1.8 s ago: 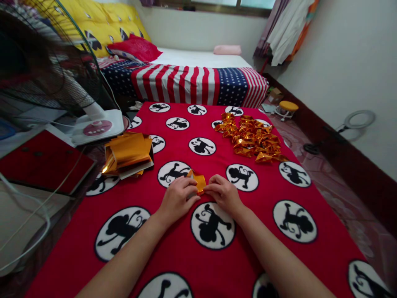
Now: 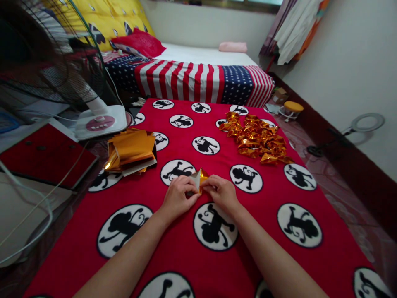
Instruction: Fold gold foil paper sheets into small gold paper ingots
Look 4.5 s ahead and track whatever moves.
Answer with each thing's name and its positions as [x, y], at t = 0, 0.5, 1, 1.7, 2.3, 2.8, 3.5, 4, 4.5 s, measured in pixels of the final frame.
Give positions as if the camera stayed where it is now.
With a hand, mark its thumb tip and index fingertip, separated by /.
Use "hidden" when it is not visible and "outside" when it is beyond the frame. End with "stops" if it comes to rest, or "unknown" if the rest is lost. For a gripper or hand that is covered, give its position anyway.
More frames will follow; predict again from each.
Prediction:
right hand: [204, 187]/[200, 187] [204, 186]/[204, 184] [205, 186]/[205, 186] [204, 184]/[206, 186] [204, 185]/[206, 187] [204, 185]/[206, 187] [208, 184]/[209, 184] [214, 184]/[212, 185] [203, 192]/[204, 196]

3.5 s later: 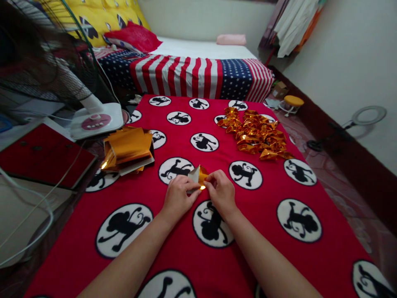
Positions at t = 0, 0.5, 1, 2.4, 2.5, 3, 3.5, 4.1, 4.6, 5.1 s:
left hand: [199, 189]/[202, 187] [193, 187]/[202, 187] [192, 186]/[201, 187] [185, 175]/[196, 171] [186, 176]/[197, 174] [191, 182]/[193, 183] [189, 184]/[195, 185] [194, 186]/[195, 187] [199, 197]/[203, 191] [199, 196]/[202, 194]
right hand: [207, 181]/[208, 182] [214, 181]/[211, 183] [202, 189]/[203, 194] [201, 196]/[199, 190] [201, 196]/[199, 190] [202, 194]/[200, 188] [206, 189]/[202, 186] [208, 194]/[205, 187] [209, 194]/[205, 188] [209, 195]/[205, 191]

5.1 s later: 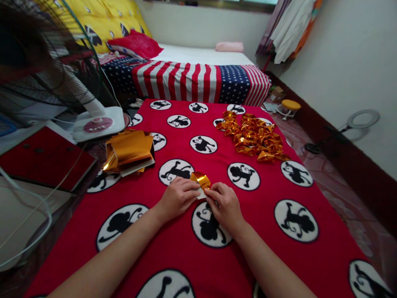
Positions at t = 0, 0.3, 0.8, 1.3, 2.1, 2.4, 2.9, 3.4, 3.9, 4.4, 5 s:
right hand: [207, 196]/[204, 192] [207, 196]/[203, 193] [208, 196]/[205, 198] [209, 193]/[206, 193] [210, 185]/[209, 187] [210, 185]/[209, 187] [209, 185]/[208, 187] [209, 185]/[208, 187] [209, 181]/[212, 182] [208, 197]/[208, 197] [204, 198]/[206, 197]

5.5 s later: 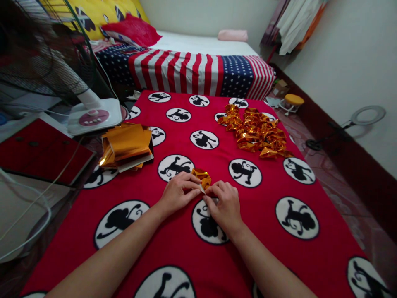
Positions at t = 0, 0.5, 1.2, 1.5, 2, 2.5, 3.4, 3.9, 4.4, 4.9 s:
left hand: [201, 190]/[203, 191] [202, 194]/[203, 194] [199, 188]/[198, 191] [200, 188]/[196, 191] [198, 186]/[196, 190] [199, 187]/[195, 190] [198, 186]/[194, 191] [198, 187]/[195, 189] [200, 187]/[204, 186] [199, 187]/[204, 187]

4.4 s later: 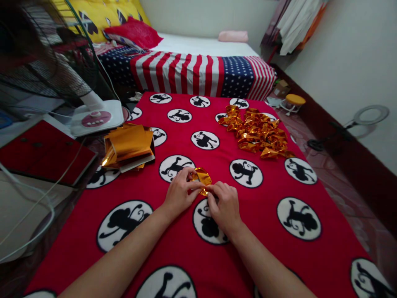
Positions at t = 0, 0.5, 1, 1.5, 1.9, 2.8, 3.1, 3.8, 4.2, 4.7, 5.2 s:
left hand: [201, 188]/[205, 187] [200, 187]/[205, 187] [200, 187]/[205, 187] [200, 187]/[204, 187] [200, 187]/[205, 186] [194, 181]/[201, 180] [196, 184]/[201, 182] [201, 189]/[204, 188] [206, 184]/[203, 187] [207, 187]/[203, 187] [206, 189]/[204, 187]
right hand: [209, 192]/[206, 190] [212, 191]/[206, 190] [208, 191]/[208, 192] [207, 193]/[206, 192] [206, 192]/[203, 193] [211, 187]/[211, 186] [213, 185]/[211, 185] [218, 190]/[211, 187] [216, 189]/[212, 188] [213, 188]/[213, 188] [213, 185]/[213, 188]

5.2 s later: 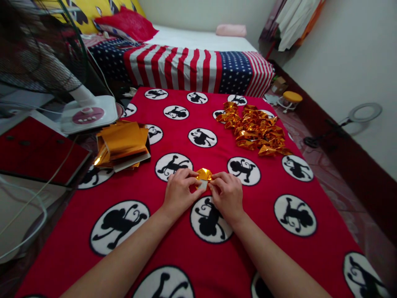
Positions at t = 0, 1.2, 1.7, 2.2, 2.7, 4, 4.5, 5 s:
left hand: [204, 188]/[201, 186] [196, 183]/[199, 183] [195, 184]/[198, 182] [196, 181]/[199, 179] [198, 175]/[198, 176] [198, 172]/[195, 174] [196, 176]/[196, 177] [195, 176]/[196, 176]
right hand: [211, 183]/[211, 187] [212, 187]/[210, 187] [212, 186]/[208, 185] [212, 185]/[210, 185] [214, 178]/[212, 181] [215, 177]/[215, 181] [215, 180]/[212, 181] [211, 178]/[211, 178]

